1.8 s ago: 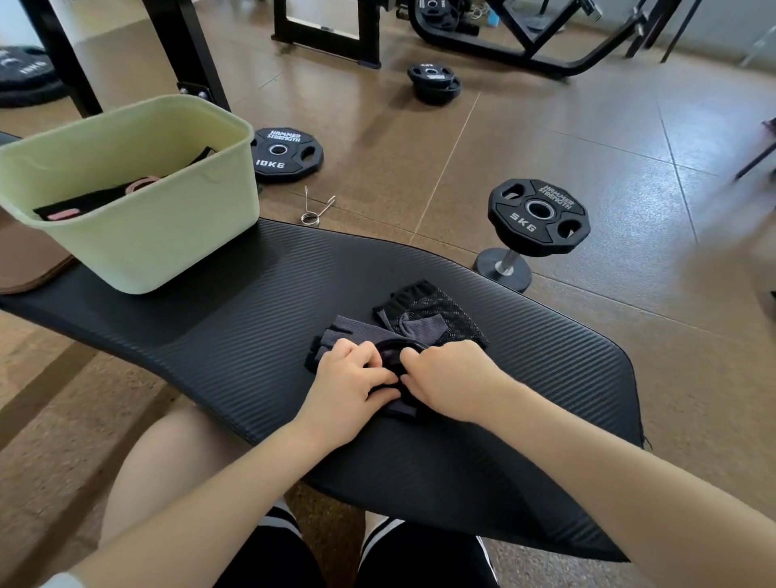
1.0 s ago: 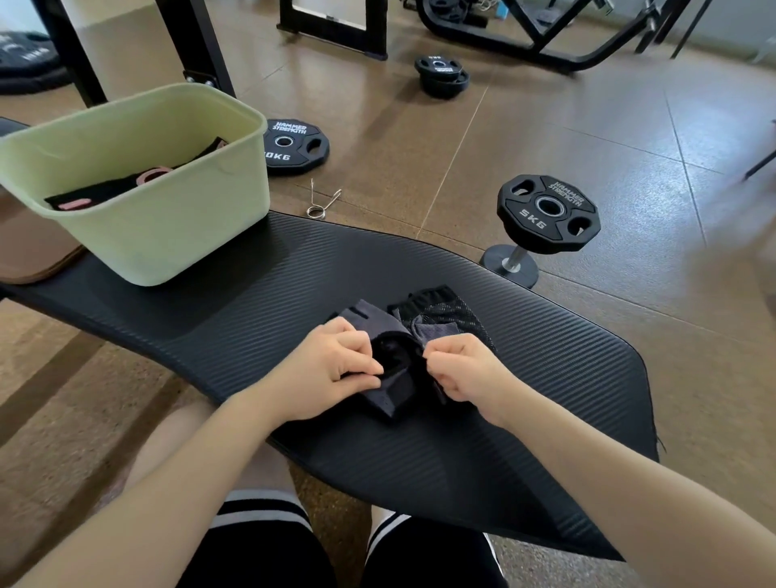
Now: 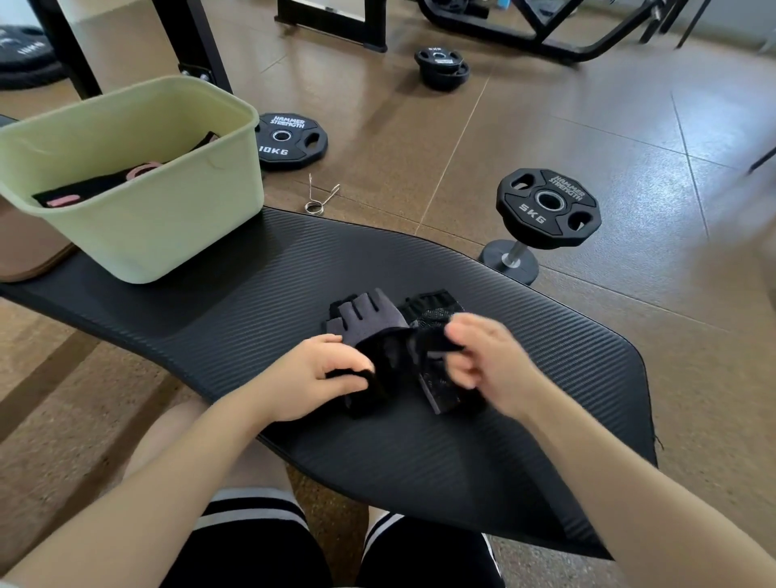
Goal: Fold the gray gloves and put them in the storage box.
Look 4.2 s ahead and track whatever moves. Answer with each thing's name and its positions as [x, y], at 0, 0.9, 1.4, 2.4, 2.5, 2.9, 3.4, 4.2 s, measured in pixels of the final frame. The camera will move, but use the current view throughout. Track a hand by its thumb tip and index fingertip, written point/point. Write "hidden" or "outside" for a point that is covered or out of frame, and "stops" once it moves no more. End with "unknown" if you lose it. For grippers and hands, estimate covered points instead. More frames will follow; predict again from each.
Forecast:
gray and black fingerless glove: [370, 343] [354, 370] [349, 360] [345, 363] [347, 367] [344, 373] [348, 335] [354, 335]
gray and black fingerless glove: [439, 342] [449, 338] [464, 355] [427, 371] [425, 374] [429, 372] [442, 352] [443, 346]
left hand: [376, 380]/[382, 384] [396, 407]/[376, 427] [387, 374]/[383, 330] [368, 395]/[371, 304] [370, 397]/[373, 305] [362, 373]/[382, 356] [381, 331]/[394, 320] [385, 357]/[381, 333]
right hand: [438, 336]/[461, 348] [452, 299]/[445, 280] [424, 397]/[427, 367] [386, 342]/[393, 333] [386, 345]/[392, 339] [400, 363]/[393, 364] [377, 367]/[370, 371] [393, 351]/[415, 319]

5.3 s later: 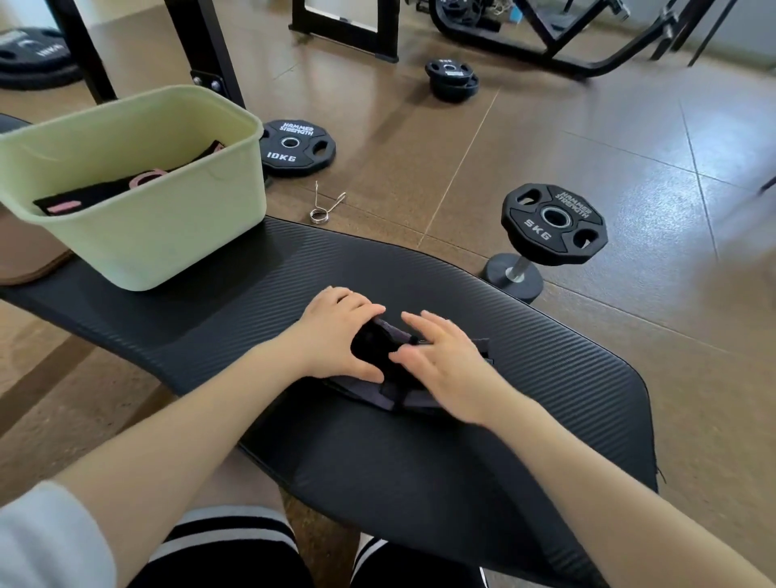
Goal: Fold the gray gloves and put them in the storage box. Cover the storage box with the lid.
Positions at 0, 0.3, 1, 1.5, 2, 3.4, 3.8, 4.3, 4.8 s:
gray and black fingerless glove: [364, 361] [339, 383] [100, 150] [109, 192] [57, 173] [35, 180] [35, 180] hidden hidden
gray and black fingerless glove: [439, 370] [414, 378] [96, 53] [120, 145] [109, 145] outside outside hidden hidden
brown plastic lid: [24, 247] [24, 247] [24, 247] [24, 247] [24, 247] outside [147, 150] [172, 175] [199, 198]
left hand: [390, 378]/[383, 304] [372, 357]/[357, 329] [67, 64]/[77, 80] [119, 185]/[116, 198] outside outside [29, 180]/[36, 151] [102, 217]/[123, 203] [78, 100]/[82, 101]
right hand: [392, 350]/[384, 344] [382, 359]/[394, 330] [125, 55]/[121, 49] [163, 168]/[175, 180] [129, 146]/[146, 152] outside/[6, 111] [199, 92]/[249, 82] [245, 125]/[260, 109] [244, 116]/[246, 110]

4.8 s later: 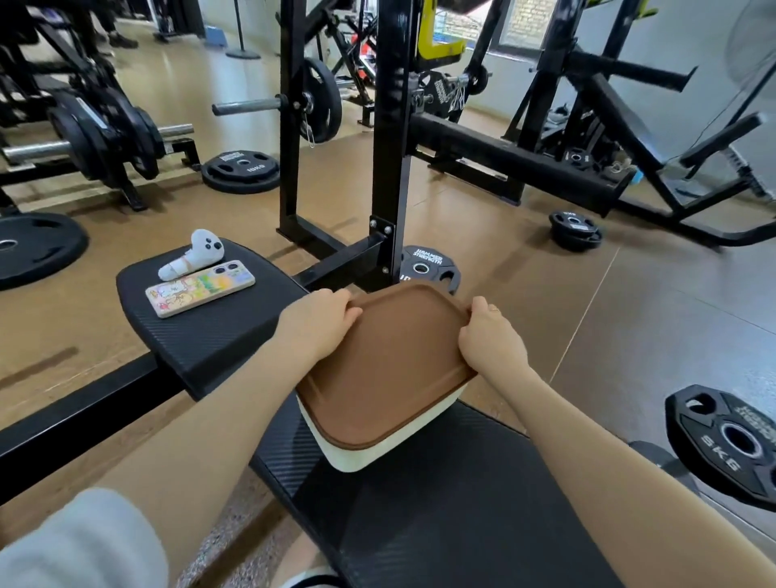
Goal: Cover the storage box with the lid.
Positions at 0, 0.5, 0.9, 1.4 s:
brown plastic lid: [390, 361] [379, 379] [376, 371] [387, 361]
left hand: [358, 302]/[351, 294] [355, 300]/[338, 307] [351, 291]/[347, 290] [294, 323]/[280, 328]
right hand: [475, 325]/[471, 314] [364, 296]/[380, 296] [372, 294]/[394, 277] [454, 300]/[465, 321]

